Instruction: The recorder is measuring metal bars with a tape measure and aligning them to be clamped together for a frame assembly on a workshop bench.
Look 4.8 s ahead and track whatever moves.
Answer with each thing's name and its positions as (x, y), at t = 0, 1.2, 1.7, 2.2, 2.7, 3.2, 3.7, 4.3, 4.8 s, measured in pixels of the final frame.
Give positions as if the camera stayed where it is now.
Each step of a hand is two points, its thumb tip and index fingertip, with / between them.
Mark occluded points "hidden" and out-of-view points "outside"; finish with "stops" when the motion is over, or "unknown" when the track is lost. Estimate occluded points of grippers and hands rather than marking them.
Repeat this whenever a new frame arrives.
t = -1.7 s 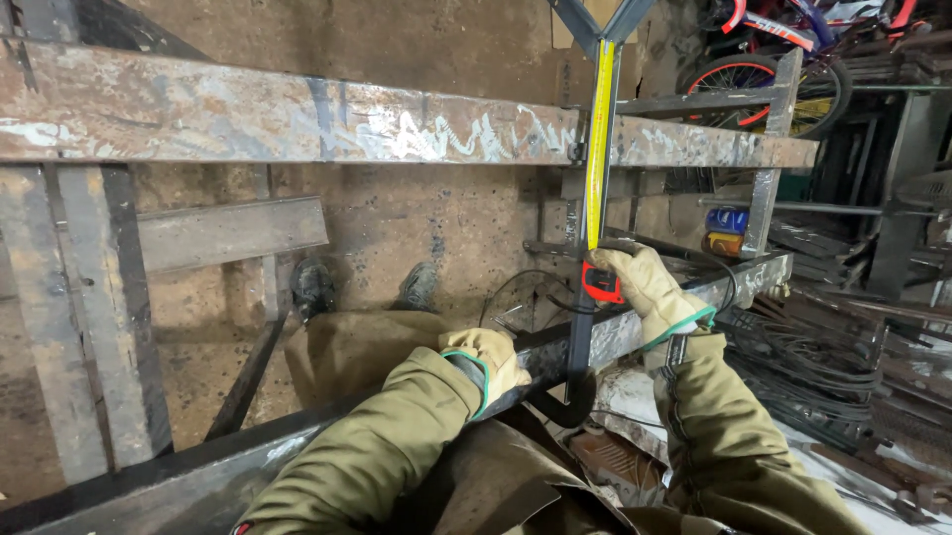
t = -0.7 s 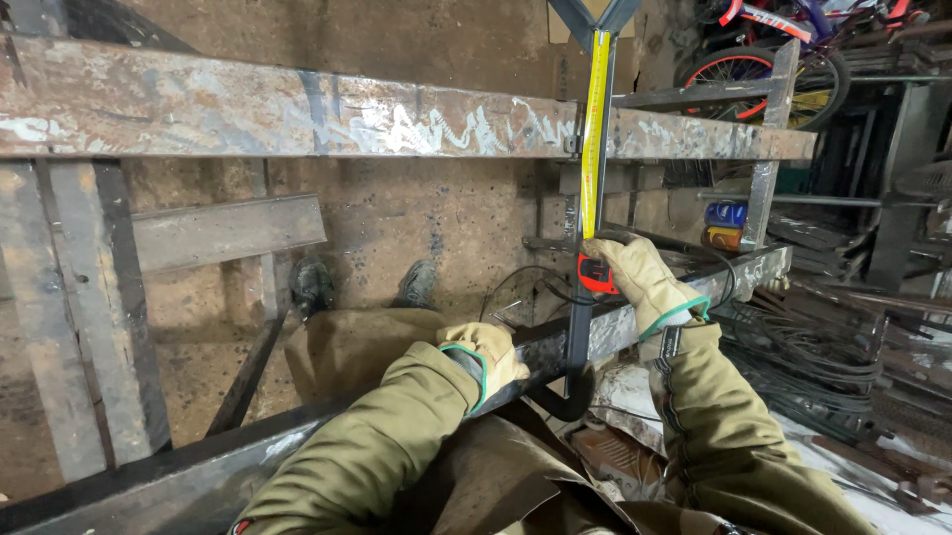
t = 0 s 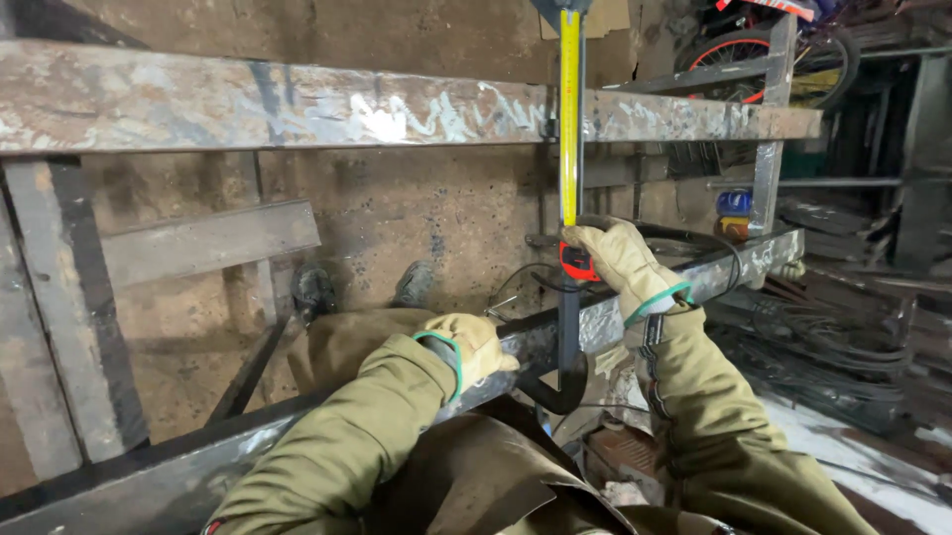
red tape measure with yellow blade: (577, 262) (468, 212) hidden hidden hidden hidden hidden hidden hidden
left hand: (514, 363)/(478, 352) (494, 147)/(454, 101) (505, 139)/(447, 55) (514, 141)/(454, 53) stops
right hand: (573, 231)/(568, 236) (618, 163)/(666, 97) (570, 150)/(591, 73) (571, 137)/(596, 71) (572, 138)/(595, 70) (571, 138)/(595, 73) (568, 142)/(589, 76) (609, 158)/(620, 99) (613, 147)/(629, 93)

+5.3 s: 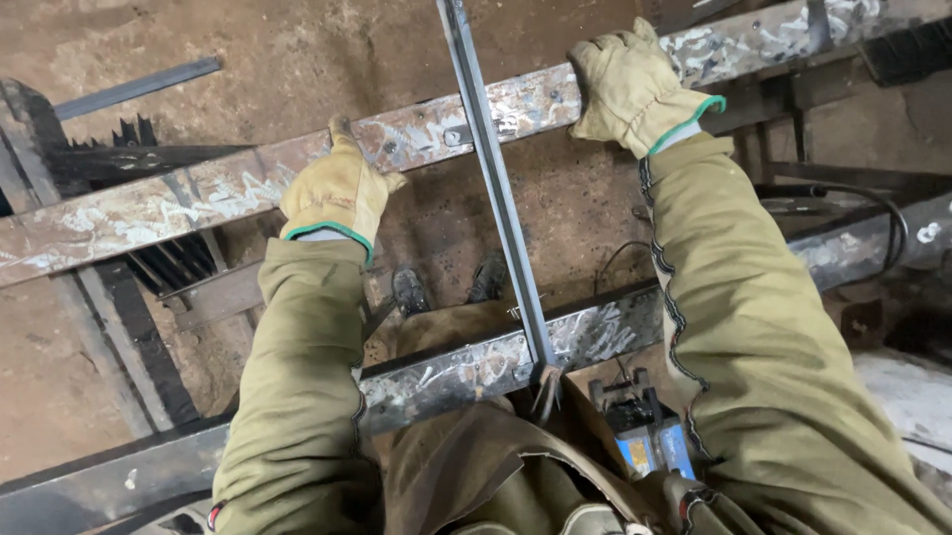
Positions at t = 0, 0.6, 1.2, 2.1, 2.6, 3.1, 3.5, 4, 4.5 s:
red tape measure with yellow blade: hidden hidden hidden hidden hidden hidden hidden (434, 279) (481, 332)
left hand: (399, 178)/(322, 115) (400, 181)/(322, 118) (457, 159)/(438, 129) (459, 152)/(441, 134) (460, 165)/(438, 155) (459, 162)/(441, 150) (461, 157)/(443, 139) (435, 214)/(416, 191) (473, 323)/(442, 277)
right hand: (577, 132)/(578, 58) (559, 133)/(563, 59) (501, 140)/(506, 109) (525, 148)/(528, 133) (539, 131)/(520, 129) (513, 135)/(513, 111) (518, 137)/(518, 112) (513, 180)/(547, 120) (465, 347)/(492, 277)

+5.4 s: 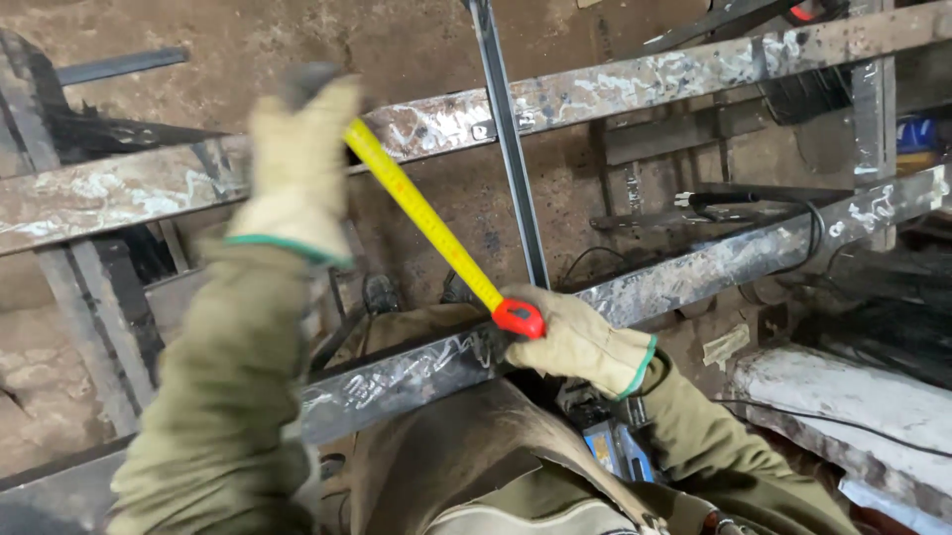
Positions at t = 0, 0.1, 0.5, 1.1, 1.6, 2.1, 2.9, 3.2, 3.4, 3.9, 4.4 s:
red tape measure with yellow blade: (518, 318) (521, 297) (540, 249) (547, 229) (535, 236) (517, 232) (523, 234) stops
left hand: (365, 99)/(349, 78) (414, 96)/(370, 99) (504, 110)/(479, 136) (477, 65)/(470, 104) (456, 150)/(426, 106) (495, 181)/(474, 194) (507, 166)/(493, 196) (507, 169)/(505, 194) (508, 171)/(504, 199) (509, 166)/(512, 197) (510, 171)/(509, 204)
right hand: (512, 361)/(495, 300) (508, 333)/(507, 282) (525, 279)/(531, 240) (531, 250)/(530, 222) (516, 257)/(535, 228) (508, 244)/(522, 213) (510, 247)/(523, 231) (512, 246)/(529, 233) stops

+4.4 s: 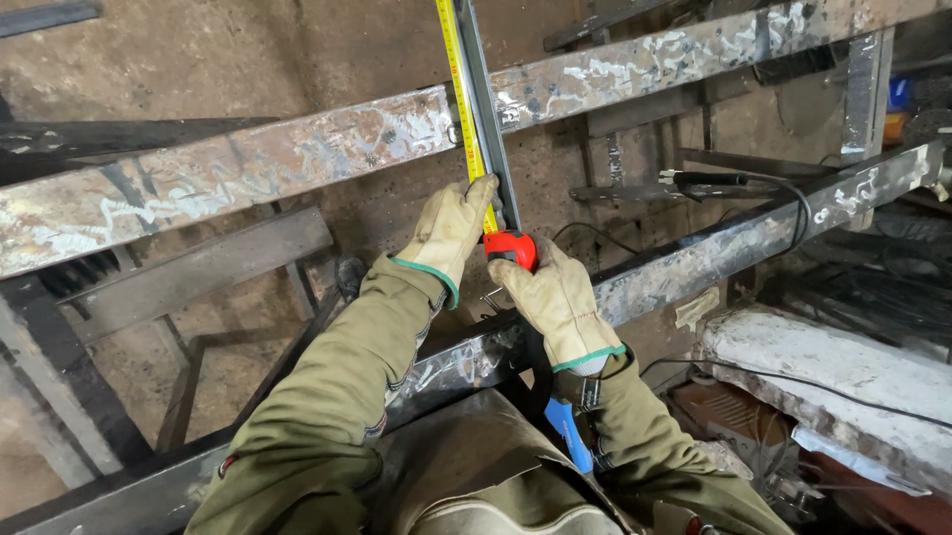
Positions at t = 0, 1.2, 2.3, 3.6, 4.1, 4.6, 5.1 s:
red tape measure with yellow blade: (510, 251) (467, 229) (470, 226) (481, 260) stops
small flat metal plate with holes: hidden (469, 126) (470, 124) (504, 120) stops
left hand: (492, 178)/(491, 211) (437, 155)/(444, 163) (443, 149)/(443, 147) (482, 171)/(482, 187) (474, 172)/(480, 182) (483, 167)/(480, 190) (481, 173)/(477, 191)
right hand: (495, 267)/(516, 250) (508, 124)/(513, 98) (506, 117)/(510, 96) stops

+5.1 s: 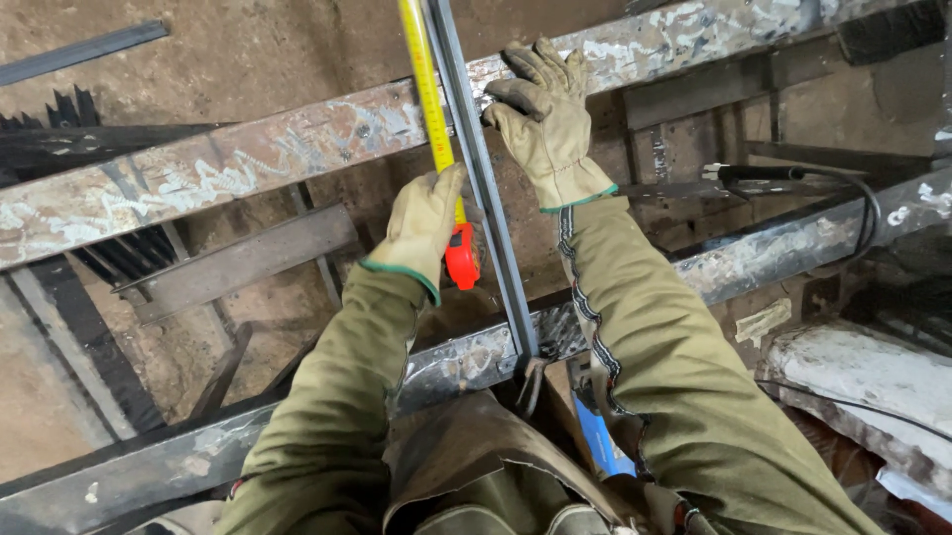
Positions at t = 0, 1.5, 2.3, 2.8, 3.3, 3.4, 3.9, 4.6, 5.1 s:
red tape measure with yellow blade: (461, 257) (457, 222) (453, 229) (479, 257) (477, 256) (476, 255) (474, 255) (477, 259) (453, 337)
small flat metal plate with holes: (482, 110) (450, 113) (447, 117) (485, 111) (486, 112) (486, 111) (486, 111) (484, 110) (450, 123)
left hand: (463, 171)/(466, 190) (422, 148)/(422, 114) (433, 153)/(416, 131) (476, 160)/(480, 181) (476, 158)/(479, 182) (475, 160)/(476, 183) (468, 156)/(470, 180) (470, 166)/(473, 186) (439, 242)/(446, 246)

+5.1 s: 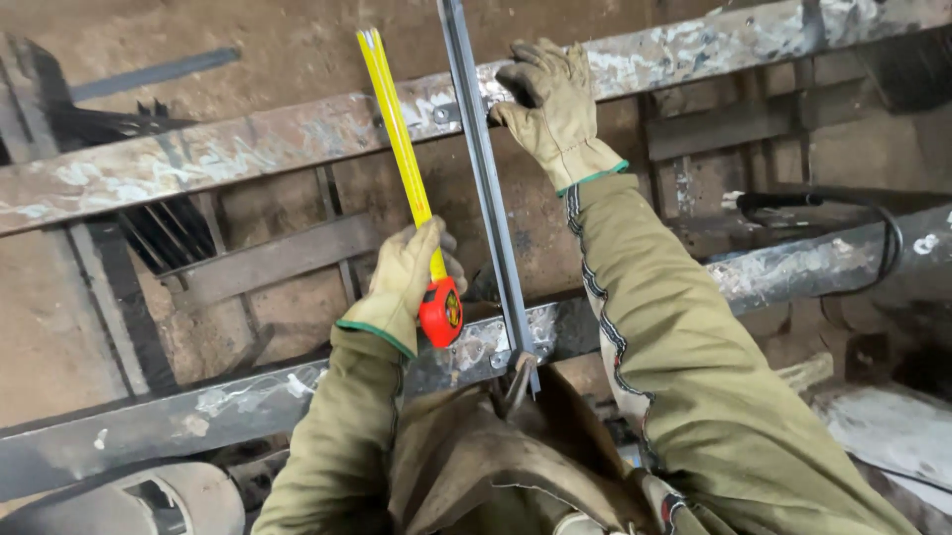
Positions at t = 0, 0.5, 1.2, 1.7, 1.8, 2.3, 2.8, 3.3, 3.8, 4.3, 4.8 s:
red tape measure with yellow blade: (440, 312) (459, 381) (536, 277) (522, 228) (517, 239) (528, 232) (529, 221) (527, 210) (528, 202) (531, 215) hidden
left hand: (433, 217)/(442, 226) (464, 284)/(471, 294) (543, 271)/(517, 250) (498, 226)/(538, 231) (486, 239)/(502, 220) (503, 227)/(521, 207) (556, 205)/(511, 200) (547, 206)/(508, 220) (548, 194)/(514, 218) (560, 205)/(498, 196) (335, 102)/(285, 81)
right hand: (493, 106)/(503, 71) (514, 114)/(520, 95) (491, 85)/(495, 96) (477, 29)/(479, 48) (479, 24)/(487, 42) (478, 22)/(479, 36) (479, 22)/(483, 33) (477, 22)/(481, 28) (479, 24)/(485, 34) (504, 12)/(499, 20) (514, 105)/(505, 49)

